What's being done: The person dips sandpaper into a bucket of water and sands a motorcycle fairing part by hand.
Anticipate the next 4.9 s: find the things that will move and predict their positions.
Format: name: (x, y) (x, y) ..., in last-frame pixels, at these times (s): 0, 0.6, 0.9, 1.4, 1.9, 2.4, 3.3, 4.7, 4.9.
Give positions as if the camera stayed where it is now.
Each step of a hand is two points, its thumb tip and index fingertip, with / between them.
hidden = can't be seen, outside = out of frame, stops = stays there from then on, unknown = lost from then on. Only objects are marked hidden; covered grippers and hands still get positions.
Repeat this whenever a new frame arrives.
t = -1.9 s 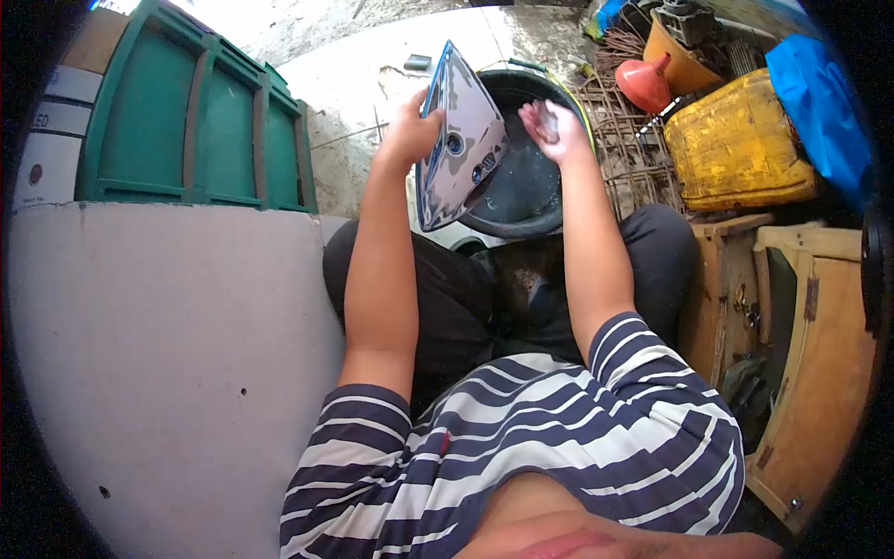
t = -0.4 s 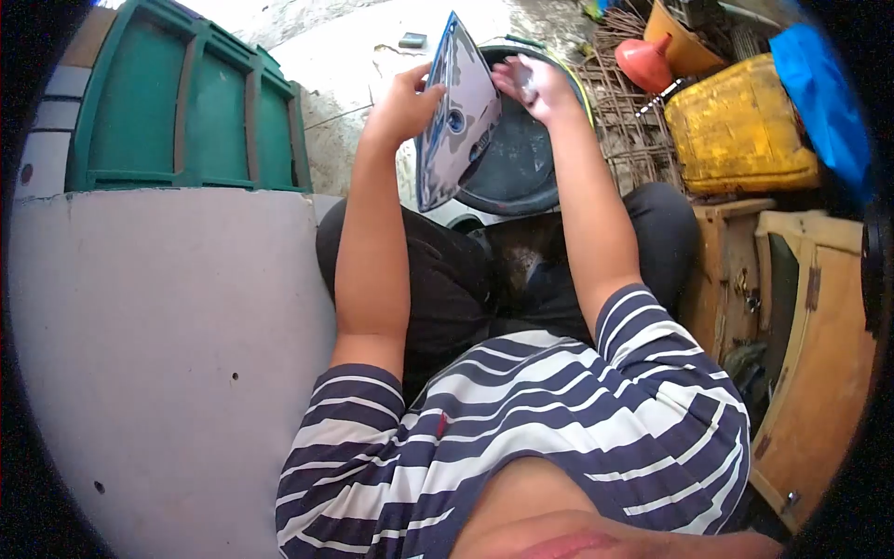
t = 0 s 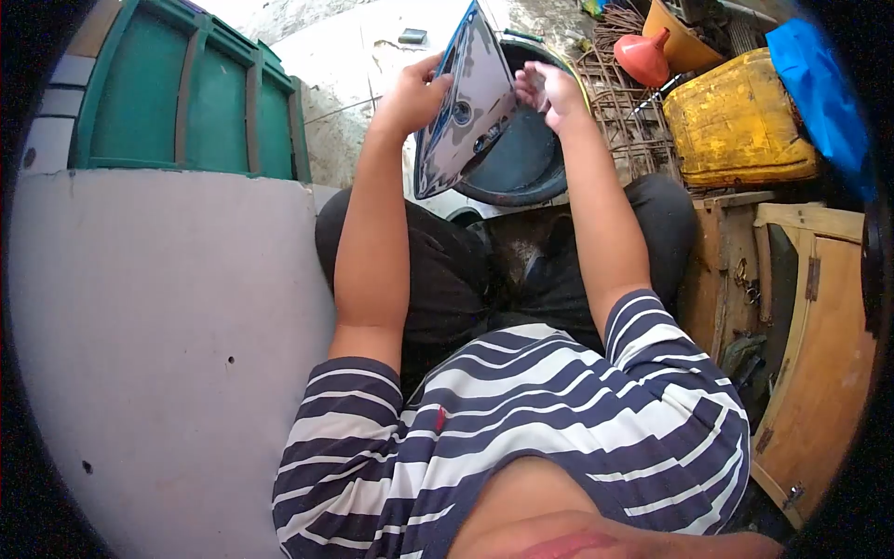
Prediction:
white and blue motorcycle fairing panel: (468, 108) (461, 101) (458, 104) (462, 95) (459, 97) (461, 99) (479, 88) (490, 120) (492, 122)
small grey sandpaper piece: (539, 91) (521, 118) (485, 72) (519, 132) (517, 85) (526, 124) (570, 80) (536, 69) (513, 72)
left hand: (450, 78)/(448, 56) (445, 80)/(438, 65) (451, 79)/(441, 57) (452, 79)/(446, 63) (450, 80)/(440, 64) (450, 82)/(440, 68) (456, 69)/(454, 50) (469, 114)/(455, 76) (475, 123)/(463, 82)
right hand: (533, 61)/(522, 66) (517, 99)/(504, 104) (472, 50)/(464, 62) (524, 115)/(515, 118) (510, 64)/(497, 69) (521, 109)/(512, 108) (556, 53)/(541, 54) (529, 71)/(526, 57) (516, 76)/(506, 60)

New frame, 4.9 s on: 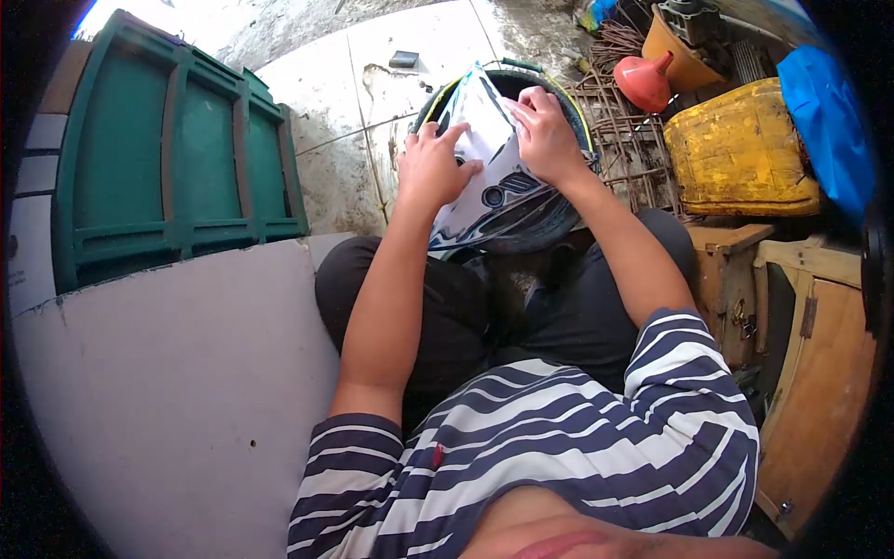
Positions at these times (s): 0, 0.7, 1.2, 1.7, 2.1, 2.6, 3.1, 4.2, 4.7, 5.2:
white and blue motorcycle fairing panel: (492, 168) (476, 176) (470, 187) (472, 182) (469, 184) (470, 173) (471, 178) (477, 176) stops
small grey sandpaper piece: (514, 115) (481, 150) (491, 142) (502, 118) (484, 144) (477, 154) (501, 120) (499, 115) (502, 111) (507, 107)
left hand: (475, 170)/(461, 124) (460, 187)/(455, 131) (442, 181)/(432, 145) (431, 173)/(422, 152) (424, 160)/(416, 140) (427, 158)/(421, 137) (427, 159)/(420, 137) (461, 177)/(451, 160) (470, 180)/(452, 159) (471, 180)/(453, 160)
right hand: (518, 119)/(507, 101) (492, 156)/(471, 142) (477, 167)/(465, 159) (476, 149)/(474, 146) (468, 171)/(463, 166) (454, 188)/(452, 185) (479, 154)/(477, 153) (488, 148)/(483, 144) (492, 141)/(486, 136) (504, 126)/(492, 120)

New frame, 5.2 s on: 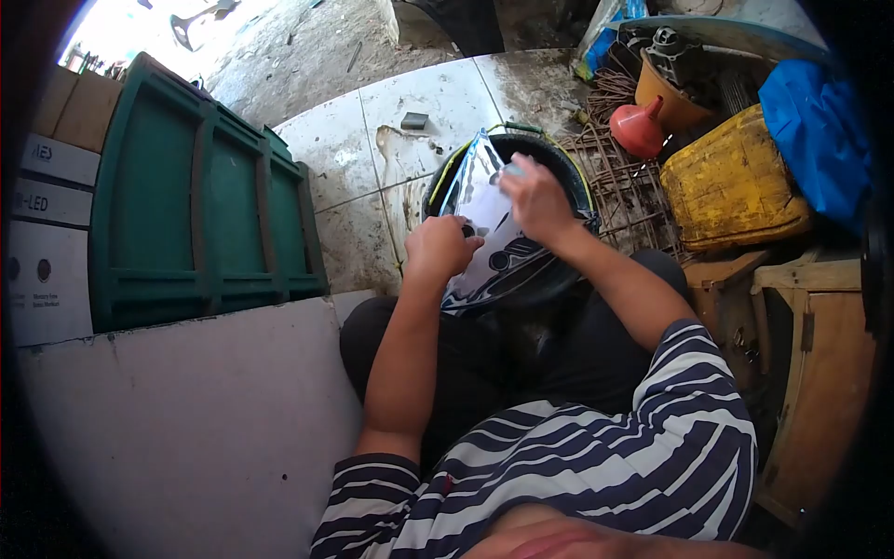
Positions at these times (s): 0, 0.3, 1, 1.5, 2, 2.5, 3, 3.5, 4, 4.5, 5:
left hand: (481, 244)/(464, 224) (482, 244)/(463, 226) (488, 250)/(463, 230) (484, 247)/(463, 227) (485, 249)/(463, 226) (485, 260)/(462, 233) (484, 261)/(462, 227) (485, 259)/(460, 225) (481, 260)/(461, 222) (486, 255)/(459, 222) (489, 262)/(461, 226)
right hand: (509, 192)/(498, 186) (495, 215)/(484, 209) (505, 191)/(495, 185) (507, 198)/(496, 190) (505, 196)/(498, 175) (497, 201)/(494, 177) (504, 210)/(500, 181) (508, 217)/(503, 186) (503, 210)/(499, 187) (491, 218)/(498, 185) (485, 213)/(490, 173)

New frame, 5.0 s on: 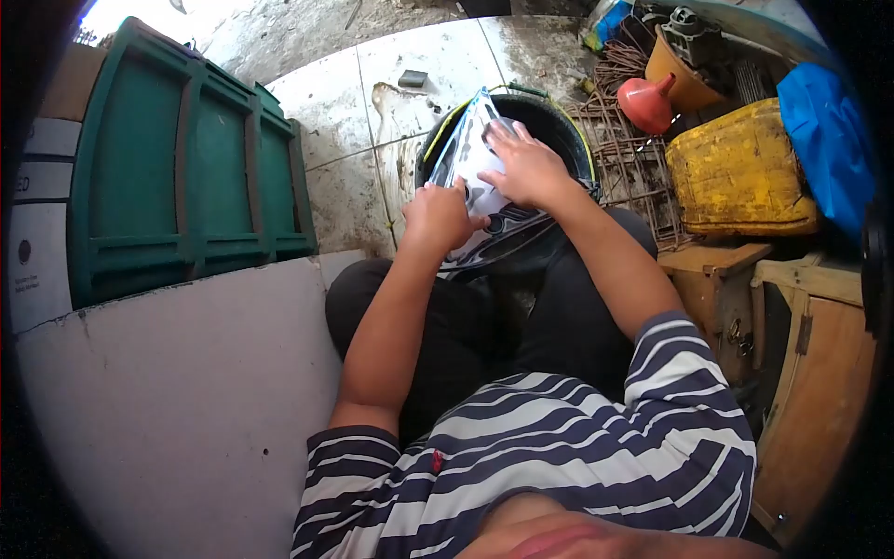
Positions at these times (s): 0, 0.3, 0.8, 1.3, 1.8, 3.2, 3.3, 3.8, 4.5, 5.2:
small grey sandpaper piece: (499, 131) (507, 137) (515, 146) (505, 138) (523, 150) (521, 143) (507, 134) (519, 148) stops
right hand: (482, 174)/(490, 133) (490, 180)/(497, 139) (491, 197)/(505, 148) (487, 192)/(499, 148) (510, 188)/(508, 154) (498, 183)/(510, 139) (493, 178)/(504, 133) (502, 191)/(507, 149) (501, 190)/(507, 146) (498, 183)/(506, 143)

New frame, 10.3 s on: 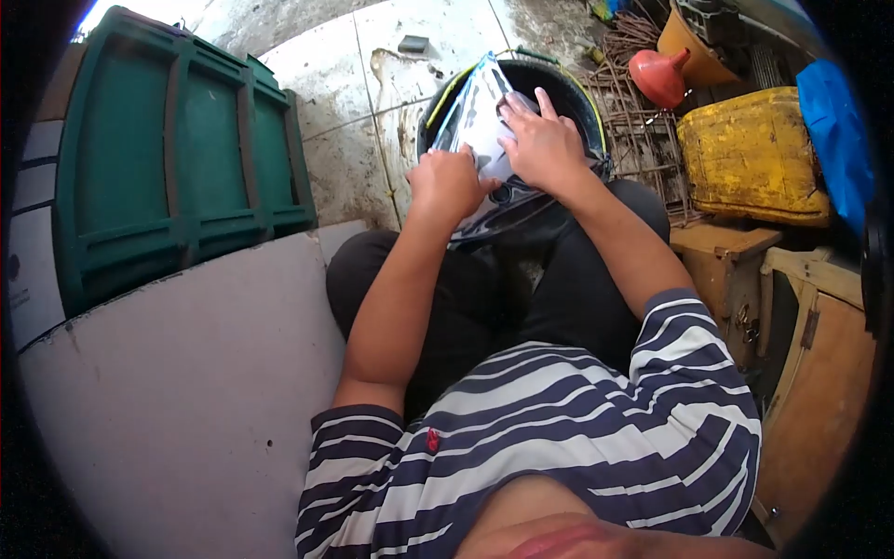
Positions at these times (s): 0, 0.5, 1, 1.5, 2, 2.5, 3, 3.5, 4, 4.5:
small grey sandpaper piece: (517, 105) (512, 106) (511, 110) (507, 96) (505, 93) (496, 97) (491, 105) (499, 93) stops
right hand: (502, 139)/(505, 107) (504, 145)/(493, 117) (507, 150)/(492, 123) (499, 142)/(490, 114) (496, 140)/(487, 113) (493, 145)/(486, 118) (485, 150)/(481, 119) (480, 145)/(487, 113) (479, 150)/(483, 116) (477, 150)/(481, 117)

